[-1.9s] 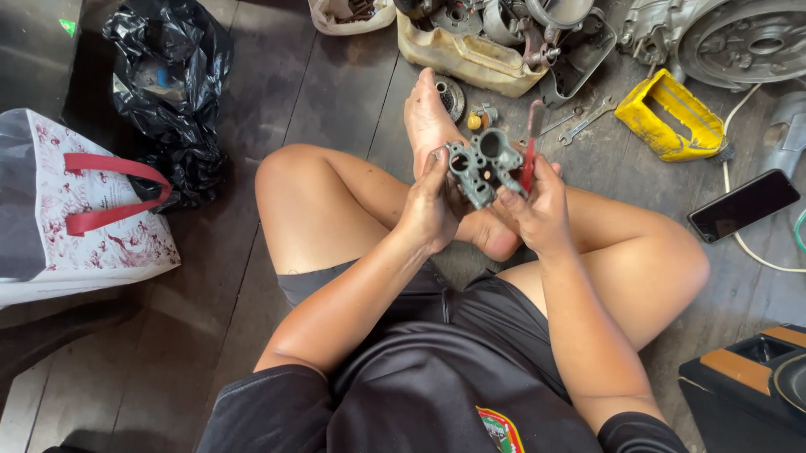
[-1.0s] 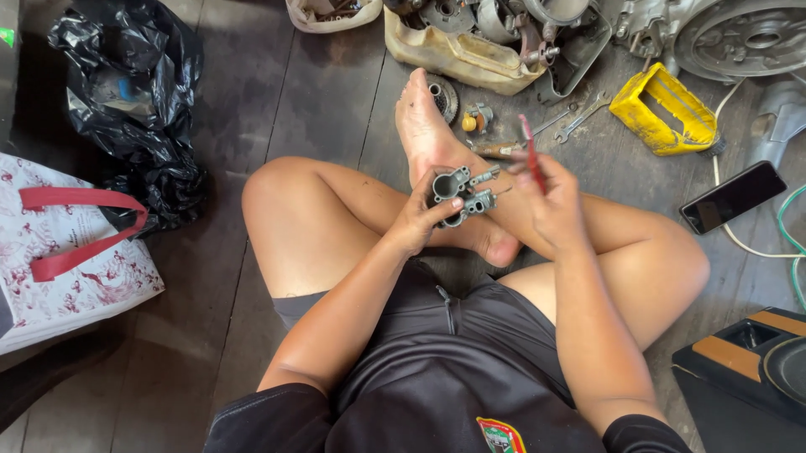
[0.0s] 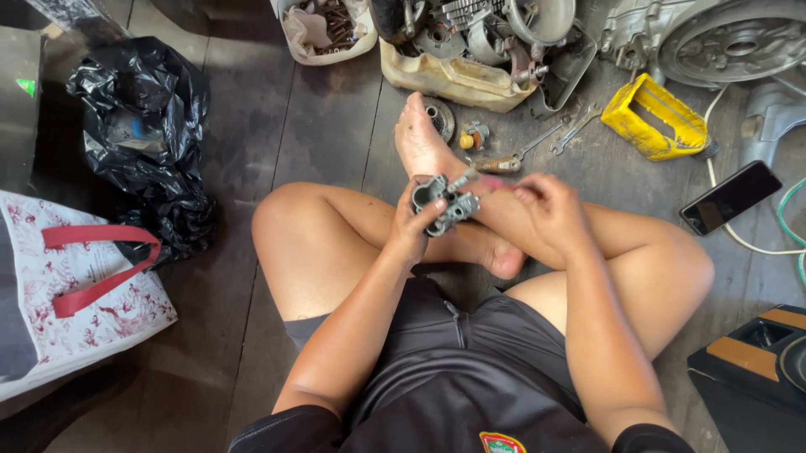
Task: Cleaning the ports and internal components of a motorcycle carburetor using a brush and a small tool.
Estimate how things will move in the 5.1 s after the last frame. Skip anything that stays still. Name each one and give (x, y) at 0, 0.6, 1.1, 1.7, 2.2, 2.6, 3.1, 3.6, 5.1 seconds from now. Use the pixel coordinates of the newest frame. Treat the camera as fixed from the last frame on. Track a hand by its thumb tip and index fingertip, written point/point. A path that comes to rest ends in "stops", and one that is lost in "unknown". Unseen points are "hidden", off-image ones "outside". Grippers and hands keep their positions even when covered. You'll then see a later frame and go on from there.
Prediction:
grey metal carburetor body: (445, 205) (435, 189) (431, 192) (409, 189) (422, 193) (428, 198) (428, 196) (429, 194) (425, 189)
red toothbrush: (514, 187) (467, 212) (460, 218) (468, 208) (469, 207) (478, 205) (477, 200) (464, 208) (478, 197)
left hand: (441, 196)/(438, 181) (413, 169)/(423, 176) (406, 168)/(427, 177) (379, 169)/(417, 172) (394, 171)/(422, 178) (403, 171)/(435, 181) (402, 170)/(429, 180) (405, 171)/(435, 182) (400, 172)/(420, 181)
right hand: (517, 194)/(514, 190) (471, 211)/(474, 209) (468, 212)/(470, 209) (473, 211)/(472, 210) (470, 212)/(471, 207) (480, 208)/(481, 202) (474, 210)/(475, 207) (470, 210)/(469, 208) (476, 208)/(476, 207)

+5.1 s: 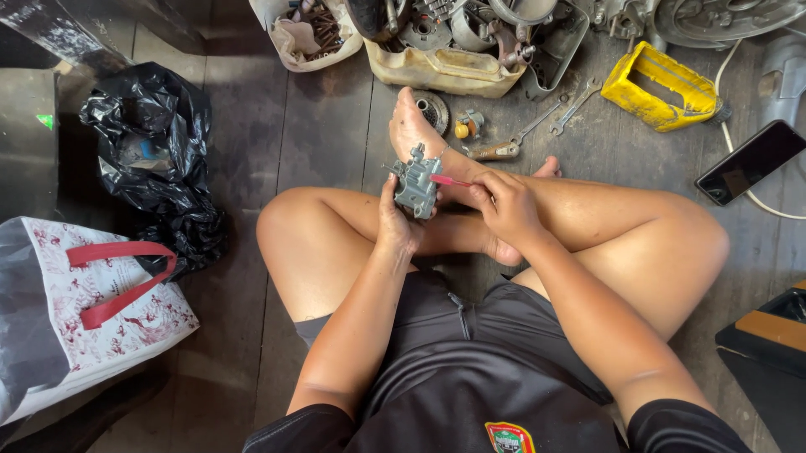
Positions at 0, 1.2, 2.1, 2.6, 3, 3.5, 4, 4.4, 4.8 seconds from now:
grey metal carburetor body: (417, 184) (417, 186) (447, 196) (451, 203) (445, 203) (450, 198) (447, 194) stops
red toothbrush: (466, 185) (485, 185) (476, 170) (482, 203) (492, 202) (477, 212) (497, 187) (484, 200) (472, 210)
left hand: (389, 169)/(412, 176) (391, 178)/(408, 176) (439, 189)/(441, 176) (426, 184)/(452, 191) (418, 179)/(448, 183) (425, 186)/(455, 185) (420, 183)/(455, 191) (412, 180)/(450, 186) (411, 189)/(447, 194)
right hand: (465, 197)/(466, 195) (466, 200)/(472, 184) (480, 189)/(477, 180) (486, 210)/(482, 202) (494, 206)/(488, 204) (487, 213)/(480, 212) (498, 201)/(493, 195) (488, 206)/(492, 198) (478, 216)/(480, 210)

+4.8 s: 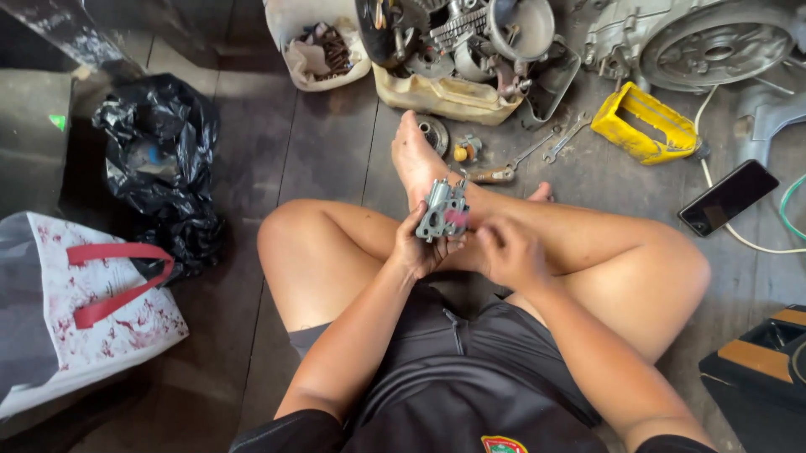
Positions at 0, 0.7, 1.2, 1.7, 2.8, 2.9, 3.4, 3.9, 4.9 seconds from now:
left hand: (415, 201)/(449, 209) (432, 203)/(451, 204) (441, 204)/(446, 205) (428, 201)/(454, 211) (424, 192)/(449, 200) (421, 193)/(449, 200) (413, 195)/(446, 201) (428, 201)/(452, 202) (438, 206)/(443, 202)
right hand: (480, 230)/(482, 224) (482, 228)/(483, 224) (492, 218)/(494, 214) (480, 224)/(477, 217) (471, 232)/(469, 226) (475, 228)/(476, 223) (482, 229)/(480, 221) (480, 226)/(478, 219) (486, 238)/(482, 232)

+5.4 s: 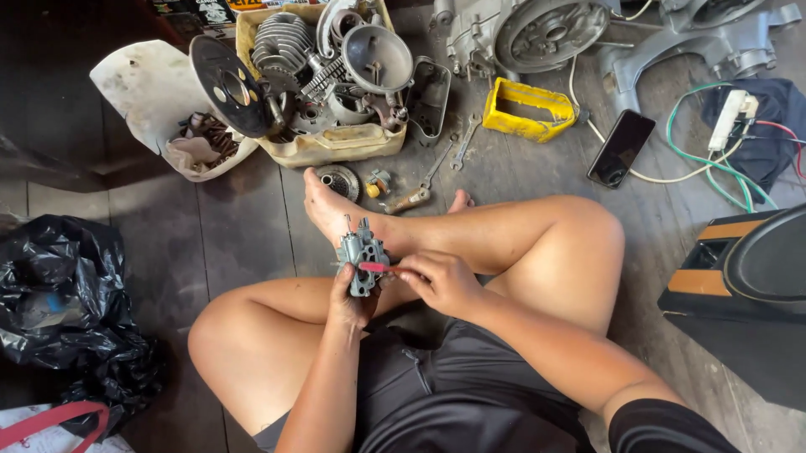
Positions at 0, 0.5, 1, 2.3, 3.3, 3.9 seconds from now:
grey metal carburetor body: (364, 259) (366, 258) (364, 262) (363, 268) (380, 265) (378, 266)
red toothbrush: (394, 269) (392, 268) (393, 276) (394, 272) (400, 251) (401, 259)
left hand: (348, 263)/(365, 256) (348, 262)/(366, 255) (345, 258)/(357, 258) (333, 253)/(364, 243) (380, 278)/(372, 239) (375, 269)/(368, 249)
right hand: (405, 271)/(399, 265) (402, 267)/(397, 263) (401, 274)/(396, 267) (395, 270)/(394, 265) (399, 255)/(400, 251) (405, 259)/(404, 256)

